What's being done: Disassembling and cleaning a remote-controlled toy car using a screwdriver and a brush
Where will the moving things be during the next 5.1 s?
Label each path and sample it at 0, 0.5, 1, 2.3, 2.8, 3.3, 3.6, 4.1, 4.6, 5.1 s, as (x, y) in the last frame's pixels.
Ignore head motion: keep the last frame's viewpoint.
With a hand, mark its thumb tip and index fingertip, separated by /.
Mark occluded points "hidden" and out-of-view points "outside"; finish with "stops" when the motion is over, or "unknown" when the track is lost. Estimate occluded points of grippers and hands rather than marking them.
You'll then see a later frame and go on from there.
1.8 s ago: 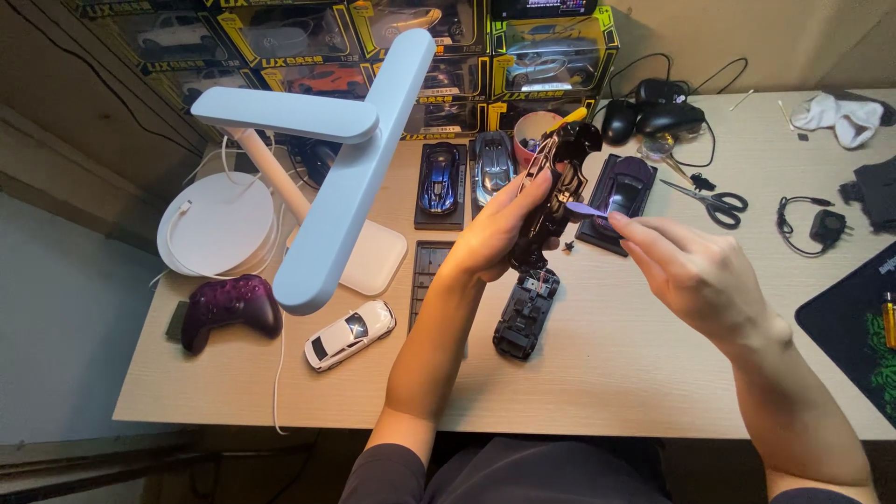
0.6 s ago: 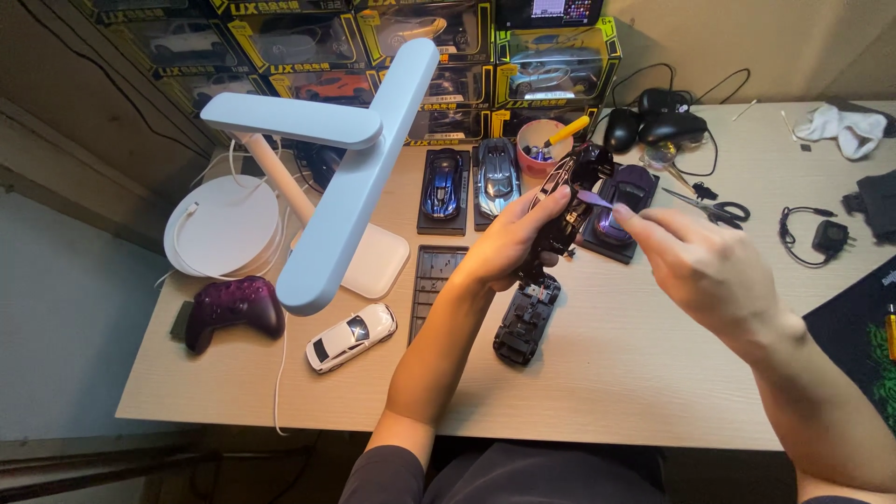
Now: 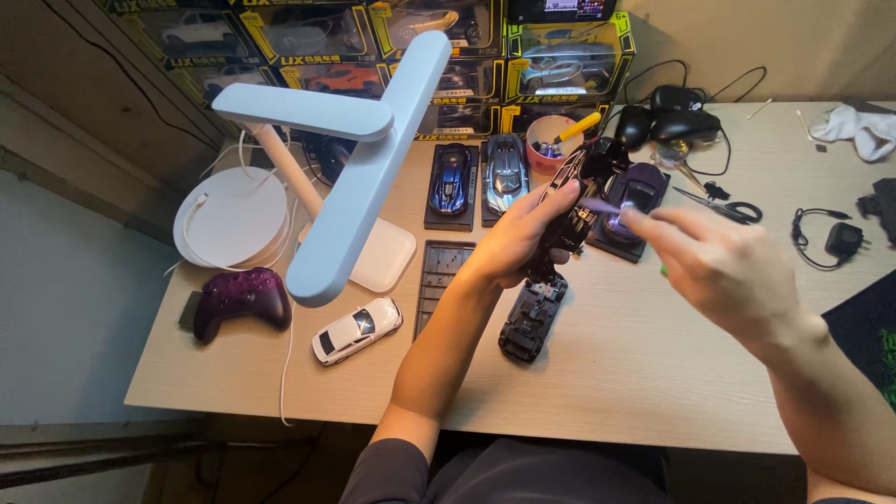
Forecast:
black toy car body shell: (578, 207) (582, 205) (590, 210) (593, 220) (597, 209) (567, 188) (554, 205) (557, 243) (546, 236) (537, 229)
purple and black toothbrush: (647, 221) (655, 214) (650, 234) (655, 229) (669, 213) (607, 239) (591, 258) (607, 254) (587, 267) (585, 265)
left hand: (576, 186)/(589, 206) (580, 184)/(581, 211) (584, 185)/(594, 206) (594, 191)/(616, 210) (590, 183)/(615, 193) (556, 181)/(566, 161) (536, 197)/(552, 177) (555, 230)/(560, 213) (550, 230)/(547, 206) (545, 227)/(532, 198)
right hand: (672, 237)/(629, 214) (644, 235)/(632, 205) (656, 256)/(633, 227) (654, 255)/(632, 220) (665, 239)/(651, 203) (603, 255)/(601, 208) (598, 277)/(583, 226) (607, 259)/(587, 240) (594, 281)/(573, 272) (589, 276)/(570, 265)

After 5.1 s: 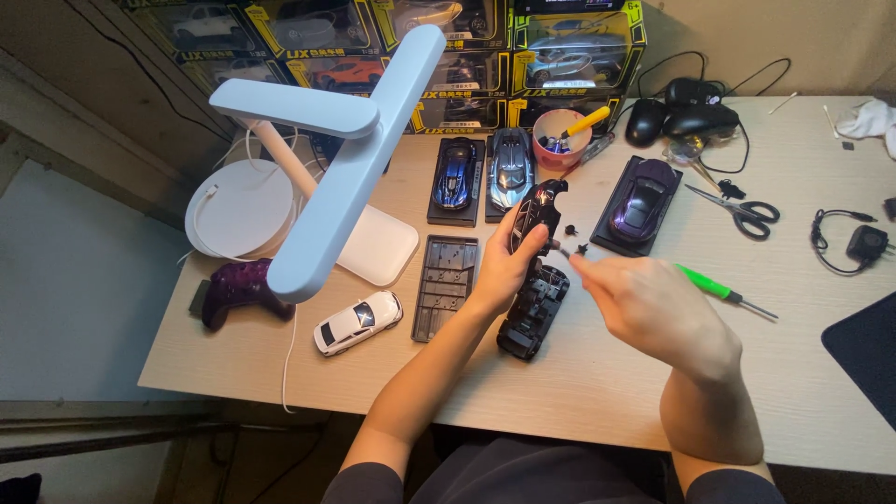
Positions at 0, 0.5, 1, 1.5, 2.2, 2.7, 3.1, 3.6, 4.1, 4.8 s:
black toy car body shell: (535, 227) (534, 228) (531, 225) (530, 228) (527, 242) (529, 244) (532, 247) (524, 238) stops
purple and black toothbrush: (581, 265) (581, 249) (568, 263) (580, 246) (608, 211) (595, 214) (608, 216) (589, 236) (576, 257) (572, 250)
left hand: (543, 225)/(531, 195) (544, 227)/(532, 195) (541, 226)/(531, 196) (540, 225)/(529, 195) (501, 208)/(550, 215) (509, 211)/(552, 214) (513, 215)/(542, 217) (507, 211)/(531, 209) stops
right hand: (584, 277)/(566, 265) (587, 263)/(572, 248) (569, 276)/(558, 264) (583, 256)/(567, 240) (627, 209)/(620, 213) (603, 217)/(602, 222) (620, 223)/(619, 215) (601, 248)/(596, 234) (583, 264)/(581, 263) (577, 258)/(577, 259)

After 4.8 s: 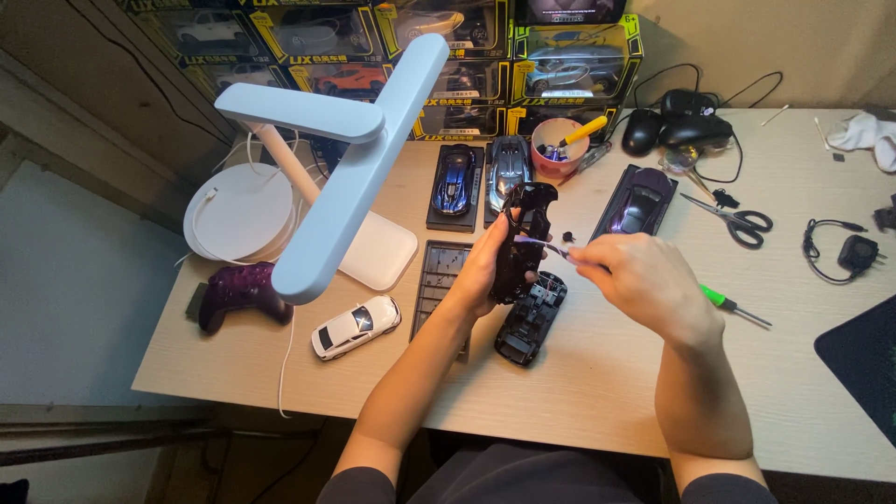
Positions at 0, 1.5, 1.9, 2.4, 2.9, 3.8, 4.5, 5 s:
black toy car body shell: (521, 242) (521, 241) (521, 242) (502, 226) (491, 211) stops
purple and black toothbrush: (573, 256) (574, 253) (577, 253) (560, 257) (559, 273) (559, 253) (561, 266) (558, 271)
left hand: (508, 214)/(529, 209) (506, 213)/(526, 209) (509, 213)/(528, 211) (493, 211)/(513, 208) (470, 201)/(490, 196) (471, 207)/(495, 191) stops
right hand: (577, 264)/(578, 266) (582, 265)/(575, 261) (589, 262)/(579, 257) (577, 270)/(560, 257) (583, 281)/(565, 276) (576, 265)/(560, 256) (578, 278)/(563, 272) (575, 285)/(561, 277)

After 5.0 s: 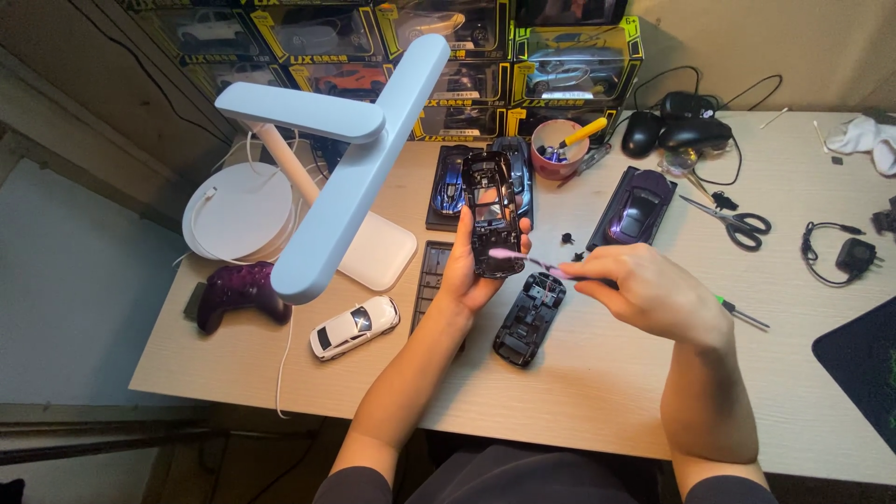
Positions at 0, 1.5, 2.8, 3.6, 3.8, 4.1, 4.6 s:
black toy car body shell: (493, 214) (496, 215) (503, 220) (508, 221) (512, 223) (514, 225) (522, 229)
purple and black toothbrush: (557, 272) (553, 265) (563, 242) (574, 227) (578, 251) (583, 234) (585, 243)
left hand: (470, 214)/(496, 199) (472, 215)/(498, 199) (485, 216)/(498, 203) (498, 221)/(502, 196) (510, 227)/(501, 201) (515, 231)/(506, 200) (521, 233)/(516, 203)
right hand: (574, 286)/(560, 278) (572, 278)/(555, 271) (578, 254)/(557, 244) (586, 239)/(577, 229) (593, 262)/(576, 250) (598, 248)/(581, 233) (601, 252)/(587, 242)

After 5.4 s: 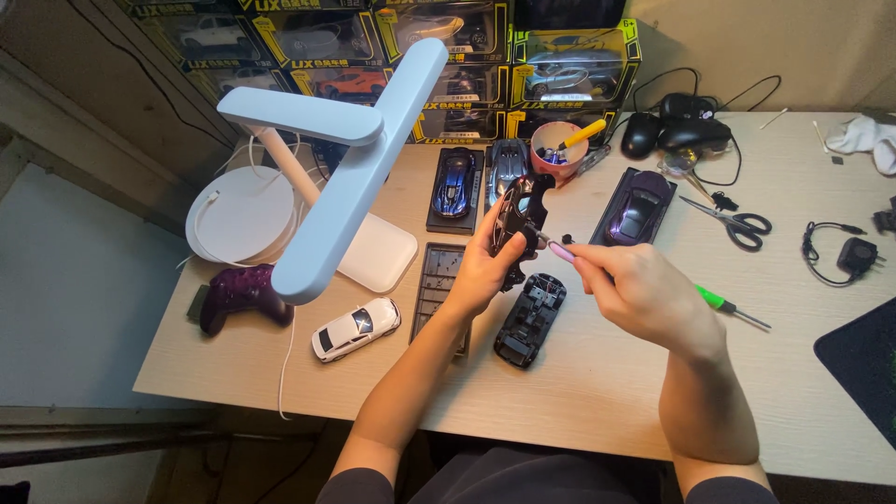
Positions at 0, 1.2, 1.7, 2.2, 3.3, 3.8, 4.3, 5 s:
black toy car body shell: (519, 228) (520, 226) (523, 233) (504, 222) (544, 302) (543, 306) (544, 303) (572, 359)
purple and black toothbrush: (566, 253) (577, 251) (595, 250) (652, 262) (679, 336) (679, 332) (679, 333) (686, 327)
left hand: (523, 234)/(509, 195) (532, 247)/(517, 193) (511, 225)/(524, 206) (483, 210)/(502, 196) (557, 315)/(525, 279) (558, 321)/(528, 285) (559, 325)/(529, 283) (545, 372)/(585, 336)
right hand: (579, 265)/(562, 257) (587, 274)/(579, 250) (613, 265)/(595, 247) (664, 288)/(658, 259) (680, 360)/(683, 349) (681, 356)/(685, 344) (679, 357)/(684, 344) (645, 377)/(672, 331)

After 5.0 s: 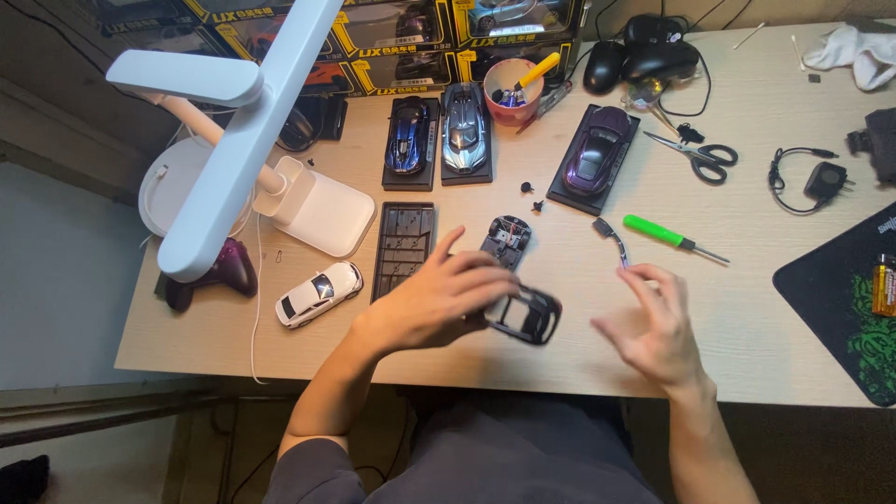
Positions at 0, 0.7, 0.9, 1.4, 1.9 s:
black toy car body shell: (507, 308) (492, 297) (465, 301) (501, 242) (503, 242)
left hand: (484, 322)/(516, 285) (487, 310)/(480, 250) (494, 318)/(476, 257) (520, 258)/(488, 228) (510, 254)/(493, 229)
right hand: (590, 319)/(616, 271) (475, 352)/(506, 290) (478, 376)/(483, 304) (527, 333)/(543, 284) (521, 338)/(526, 297)

